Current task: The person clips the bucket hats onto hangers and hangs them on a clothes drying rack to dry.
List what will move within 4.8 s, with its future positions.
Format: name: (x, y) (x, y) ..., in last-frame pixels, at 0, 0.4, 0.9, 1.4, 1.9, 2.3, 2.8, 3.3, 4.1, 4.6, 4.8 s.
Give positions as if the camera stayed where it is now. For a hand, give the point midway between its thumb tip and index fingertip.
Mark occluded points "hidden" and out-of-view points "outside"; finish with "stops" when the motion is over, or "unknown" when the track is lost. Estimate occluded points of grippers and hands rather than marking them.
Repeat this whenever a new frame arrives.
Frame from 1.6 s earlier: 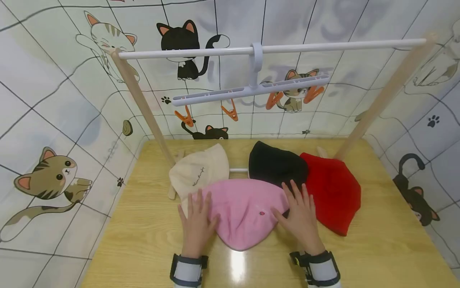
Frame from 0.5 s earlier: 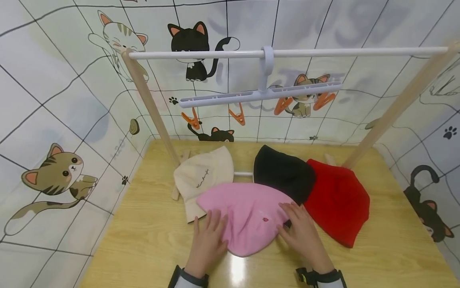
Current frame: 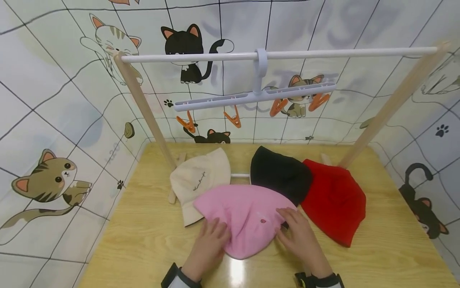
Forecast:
pink bucket hat: (244, 218) (246, 217) (245, 216) (244, 206) (242, 198) (223, 191) (205, 173) (198, 168) (186, 161) stops
left hand: (229, 241) (233, 242) (235, 237) (226, 215) (229, 184) (212, 165) (194, 151) (185, 147) (170, 140) (169, 139) (166, 138)
right hand: (280, 222) (278, 223) (282, 223) (289, 220) (292, 217) (287, 214) (277, 208) (268, 201) (245, 174) (225, 160) (220, 156)

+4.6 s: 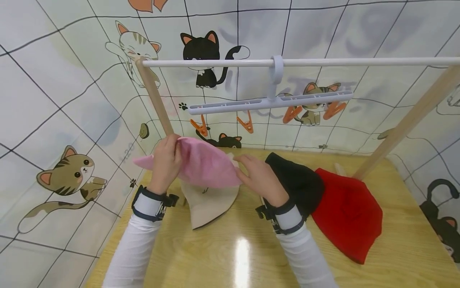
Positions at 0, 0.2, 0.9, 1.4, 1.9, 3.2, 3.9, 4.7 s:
pink bucket hat: (198, 162) (196, 162) (199, 161) (200, 162) (198, 161) (204, 166) (206, 167) (208, 166)
left hand: (182, 141) (180, 140) (186, 137) (189, 138) (191, 138) (203, 138) (203, 139) (207, 136)
right hand: (237, 164) (232, 160) (213, 134) (204, 129) (198, 127) (202, 129) (205, 130) (207, 134)

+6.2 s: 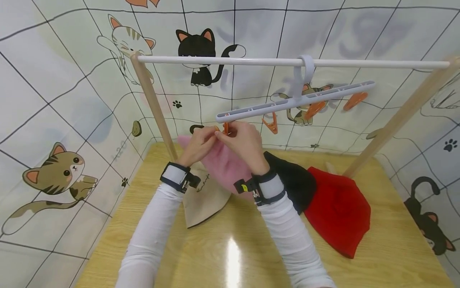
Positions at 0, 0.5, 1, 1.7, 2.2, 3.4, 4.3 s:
pink bucket hat: (223, 162) (220, 161) (212, 165) (205, 167) (206, 166) (227, 163) (227, 163)
lavender hanger with orange clips: (296, 100) (290, 98) (276, 99) (266, 99) (267, 99) (276, 101) (276, 101)
left hand: (222, 136) (216, 135) (206, 131) (197, 125) (197, 125) (183, 163) (180, 176)
right hand: (224, 135) (218, 131) (208, 129) (197, 124) (204, 125) (224, 149) (251, 163)

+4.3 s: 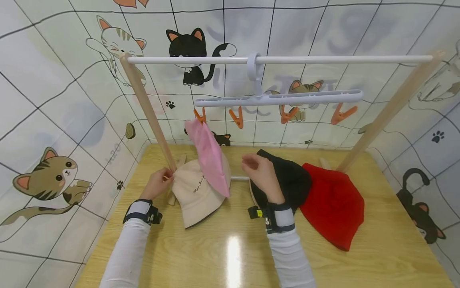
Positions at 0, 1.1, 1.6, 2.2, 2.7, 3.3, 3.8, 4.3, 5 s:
beige bucket hat: (198, 189) (197, 190) (186, 189) (179, 183) (176, 177) (170, 177) (169, 179) (168, 186) (185, 200)
left hand: (175, 177) (175, 175) (169, 166) (167, 154) (161, 149) (156, 151) (159, 155) (153, 161) (170, 176)
right hand: (245, 161) (248, 169) (245, 172) (245, 174) (244, 176) (247, 178) (249, 177) (252, 177) (259, 177)

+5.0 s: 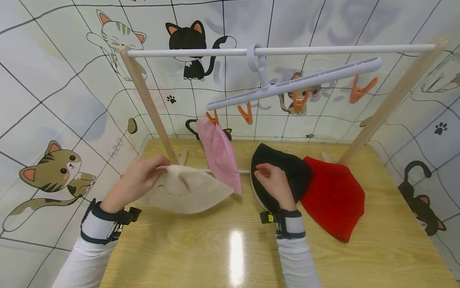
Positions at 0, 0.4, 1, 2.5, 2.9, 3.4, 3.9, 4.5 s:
beige bucket hat: (183, 189) (195, 194) (217, 197) (247, 172) (247, 169) (246, 167) (246, 170) (240, 173)
left hand: (171, 170) (188, 176) (211, 179) (246, 149) (249, 144) (251, 139) (249, 142) (247, 145)
right hand: (259, 171) (267, 169) (276, 169) (281, 160) (278, 151) (272, 140) (262, 125) (248, 108)

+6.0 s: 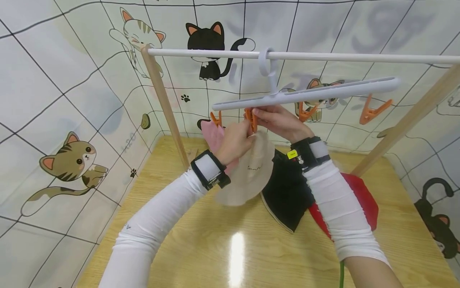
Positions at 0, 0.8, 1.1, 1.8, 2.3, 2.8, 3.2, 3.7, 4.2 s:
beige bucket hat: (249, 168) (245, 165) (244, 164) (245, 165) (239, 165) stops
lavender hanger with orange clips: (277, 98) (273, 98) (271, 97) (268, 97) (261, 95) (256, 95) stops
left hand: (255, 133) (246, 129) (244, 128) (242, 128) (237, 129) (232, 128) (235, 129) (236, 133) (234, 145)
right hand: (254, 110) (249, 109) (249, 108) (246, 113) (244, 119) (262, 139) (282, 152) (316, 180) (329, 189)

